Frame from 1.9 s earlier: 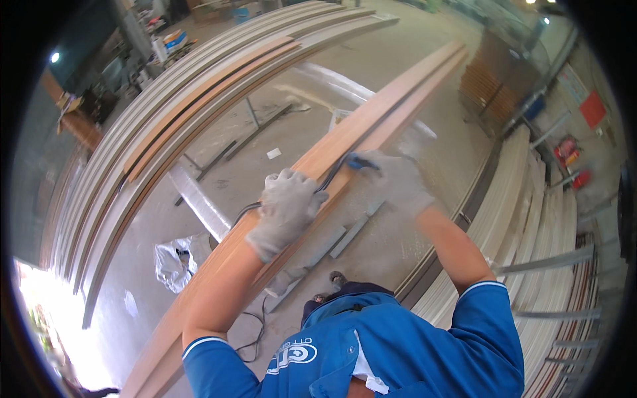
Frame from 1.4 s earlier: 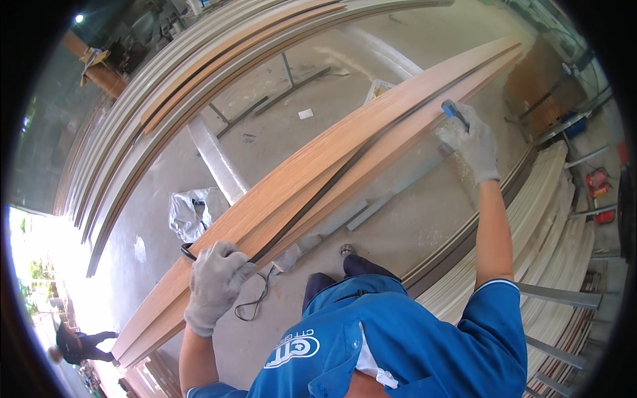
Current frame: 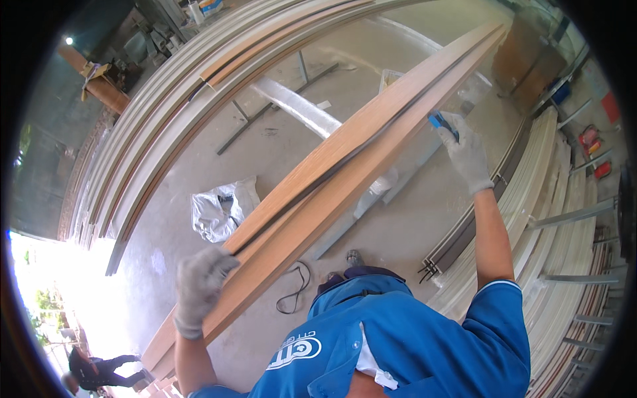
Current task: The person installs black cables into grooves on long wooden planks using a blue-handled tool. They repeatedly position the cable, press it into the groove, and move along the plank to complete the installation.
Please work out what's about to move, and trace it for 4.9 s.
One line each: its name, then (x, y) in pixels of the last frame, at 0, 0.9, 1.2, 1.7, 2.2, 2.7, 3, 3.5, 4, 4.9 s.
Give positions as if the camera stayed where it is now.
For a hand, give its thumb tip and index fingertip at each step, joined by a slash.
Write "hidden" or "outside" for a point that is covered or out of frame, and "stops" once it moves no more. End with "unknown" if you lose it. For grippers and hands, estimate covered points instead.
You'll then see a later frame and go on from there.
blue utility knife: (442, 124) (408, 123) (343, 184) (347, 200) (370, 215) (339, 242) (334, 236) (362, 171) (244, 285) (264, 317)
black rubber seal cable: (294, 202) (306, 224) (297, 242) (226, 270) (206, 286) (212, 319) (214, 309) (220, 307) (218, 323) (166, 342)
left hand: (241, 257)/(237, 256) (271, 270)/(264, 268) (279, 265)/(273, 261) (209, 292)/(205, 280) (169, 328)/(166, 323) (194, 345)/(188, 342) (196, 340)/(189, 337) (194, 337)/(193, 334) (198, 331)/(197, 327) (149, 371)/(150, 370)
right hand: (439, 125)/(441, 114) (408, 123)/(415, 117) (346, 196)/(351, 184) (342, 207)/(349, 185) (368, 223)/(377, 200) (335, 251)/(347, 231) (330, 243)/(340, 224) (358, 174)/(369, 160) (247, 295)/(252, 280) (263, 325)/(265, 306)

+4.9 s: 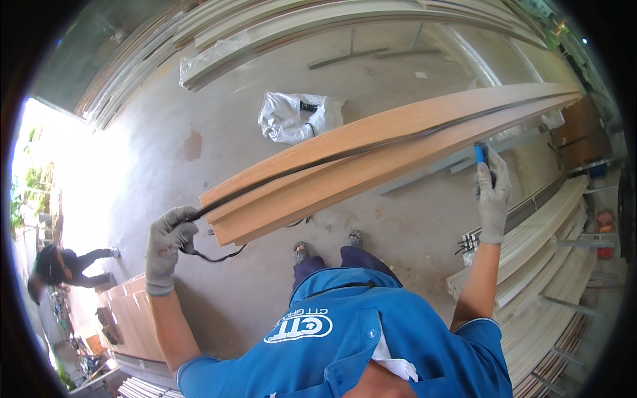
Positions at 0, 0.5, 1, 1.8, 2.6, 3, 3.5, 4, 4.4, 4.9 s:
blue utility knife: (482, 157) (428, 173) (438, 184) (452, 142) (269, 228) (468, 158) (503, 121) (498, 122) (429, 155) (248, 229)
black rubber seal cable: (269, 180) (281, 212) (276, 205) (277, 208) (245, 218) (267, 204) (292, 196) (285, 201) (247, 219) (240, 222)
left hand: (197, 226)/(195, 228) (224, 242)/(226, 249) (221, 235)/(222, 242) (221, 243)/(228, 240) (224, 234)/(230, 231) (220, 231)/(226, 229) (212, 227)/(223, 222) (212, 217)/(228, 204) (222, 214)/(240, 196) (233, 208)/(249, 188)
right hand: (481, 164)/(484, 149) (426, 183)/(436, 164) (435, 188)/(445, 173) (450, 144)/(458, 136) (268, 232)/(283, 211) (463, 157)/(473, 149) (502, 120)/(509, 123) (497, 122)/(503, 121) (423, 158)/(435, 150) (239, 246)/(252, 231)

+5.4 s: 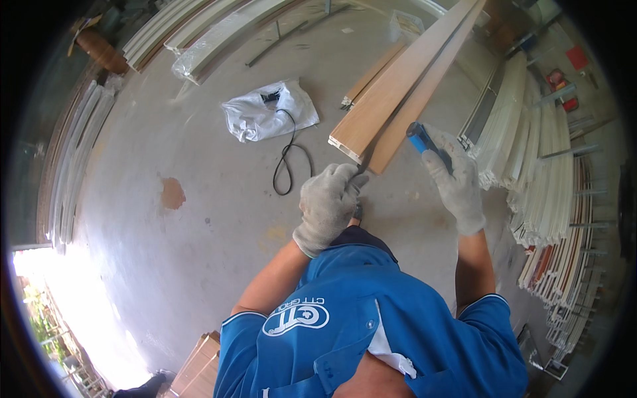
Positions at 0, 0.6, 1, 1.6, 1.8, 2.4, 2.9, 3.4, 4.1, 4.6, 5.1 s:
blue utility knife: (425, 143) (354, 140) (351, 151) (355, 148) (359, 146) (353, 148) (471, 148) (356, 240) (360, 215) (419, 222) (454, 135)
black rubber seal cable: (364, 163) (356, 167) (348, 175) (352, 177) (356, 174) (342, 173) (345, 178) (341, 180) (322, 202) (249, 219) (352, 184)
left hand: (361, 178)/(352, 172) (348, 172)/(346, 183) (349, 179)/(344, 170) (339, 178)/(334, 174) (341, 175)/(335, 171) (336, 176)/(335, 162) (331, 210)/(315, 189) (338, 218)/(342, 209) (309, 210)/(314, 225) (238, 188)/(245, 183) (343, 191)/(341, 171)
right hand: (422, 154)/(426, 130) (374, 151)/(330, 137) (373, 159)/(333, 140) (367, 158)/(335, 136) (366, 158)/(338, 136) (365, 157)/(336, 128) (479, 146)/(493, 115) (373, 255)/(360, 236) (362, 230)/(367, 222) (416, 229)/(421, 231) (444, 145)/(443, 144)

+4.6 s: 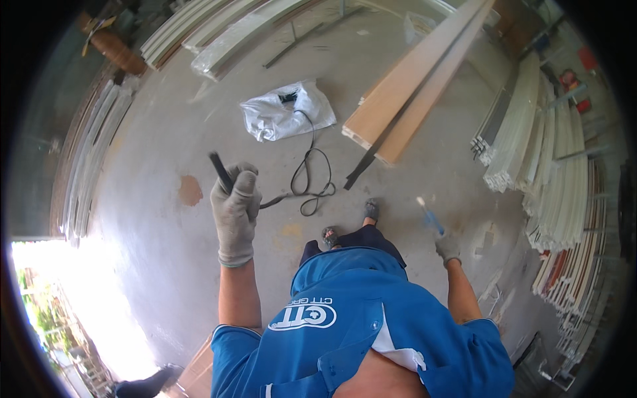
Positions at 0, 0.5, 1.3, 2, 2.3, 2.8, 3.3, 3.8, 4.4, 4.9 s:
blue utility knife: (434, 221) (466, 129) (364, 143) (377, 61) (412, 53) (424, 74) (449, 139) (513, 137) (500, 83) (498, 58)
black rubber seal cable: (264, 205) (366, 175) (353, 173) (314, 179) (309, 170) (300, 188) (274, 93) (415, 66) (440, 32) (429, 19)
left hand: (254, 175)/(261, 172) (357, 182)/(355, 162) (345, 168)/(345, 156) (296, 147)/(311, 149) (293, 145)/(308, 151) (275, 150)/(289, 155) (239, 19)/(252, 29) (424, 72)/(403, 48) (453, 40)/(431, 29) (440, 24)/(432, 24)
right hand: (431, 228)/(436, 231) (457, 139)/(456, 139) (379, 143)/(342, 130) (376, 80)/(358, 63) (407, 50)/(392, 44) (424, 77)/(407, 81) (451, 145)/(450, 122) (512, 139)/(502, 133) (503, 88)/(496, 84) (484, 54)/(483, 53)

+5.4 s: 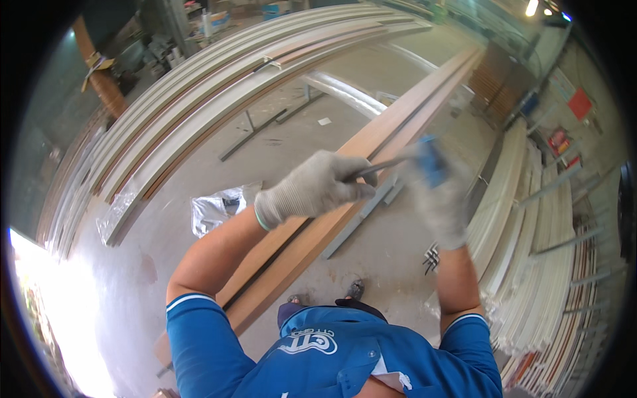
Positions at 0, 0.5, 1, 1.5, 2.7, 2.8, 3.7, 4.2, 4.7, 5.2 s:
blue utility knife: (430, 162) (573, 140) (508, 82) (427, 61) (61, 264) (70, 268) (145, 238) (156, 268) (165, 269) (153, 248)
black rubber seal cable: (380, 166) (377, 138) (259, 137) (145, 207) (81, 287) (83, 283) (110, 245) (115, 244) (123, 221) (119, 224)
white plank with plastic-wrapped end: (209, 117) (209, 117) (209, 117) (209, 117) (209, 117) (209, 117) (201, 158) (196, 176) (192, 182) (174, 171)
white grooved plank: (189, 107) (189, 107) (189, 107) (189, 107) (189, 107) (189, 107) (189, 107) (189, 107) (181, 128) (166, 134)
left hand: (359, 189)/(362, 180) (227, 166)/(230, 165) (120, 199)/(132, 210) (63, 276)/(67, 270) (91, 287)/(100, 278) (92, 281)/(104, 284) (112, 208)/(121, 216) (116, 194)/(125, 202) (125, 172)/(129, 182) (125, 173)/(132, 186)
right hand: (406, 158)/(411, 148) (580, 122)/(580, 117) (496, 66)/(485, 56) (416, 35)/(402, 40) (64, 280)/(68, 272) (70, 280)/(75, 268) (137, 223)/(150, 222) (149, 256)/(161, 248) (159, 262)/(168, 258) (147, 240)/(155, 235)

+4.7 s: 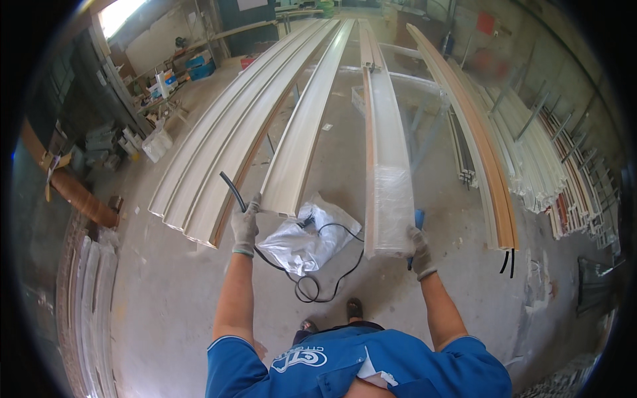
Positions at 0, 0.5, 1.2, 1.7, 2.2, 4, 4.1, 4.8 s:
blue utility knife: (416, 231) (387, 227) (402, 220) (403, 234) (422, 245) (431, 238) stops
black rubber seal cable: (274, 265) (270, 272) (276, 278) (328, 247) (272, 274) (298, 265) stops
white plank with plastic-wrapped end: (388, 149) (368, 146) (375, 150) (374, 145) stops
white grooved plank: (304, 129) (301, 133) (299, 136) (299, 136) (301, 131) (329, 140) (330, 140) (336, 141)
left hand: (257, 194)/(257, 211) (258, 195)/(266, 214) (257, 211)/(261, 214) (349, 260)/(354, 258) (254, 192)/(262, 205) (310, 206)/(312, 205) stops
right hand: (409, 228)/(403, 226) (376, 224)/(371, 221) (395, 219)/(397, 214) (407, 222)/(389, 212) (405, 244)/(402, 235) (416, 233)/(415, 228) (417, 231)/(415, 226) (418, 237)/(417, 233)

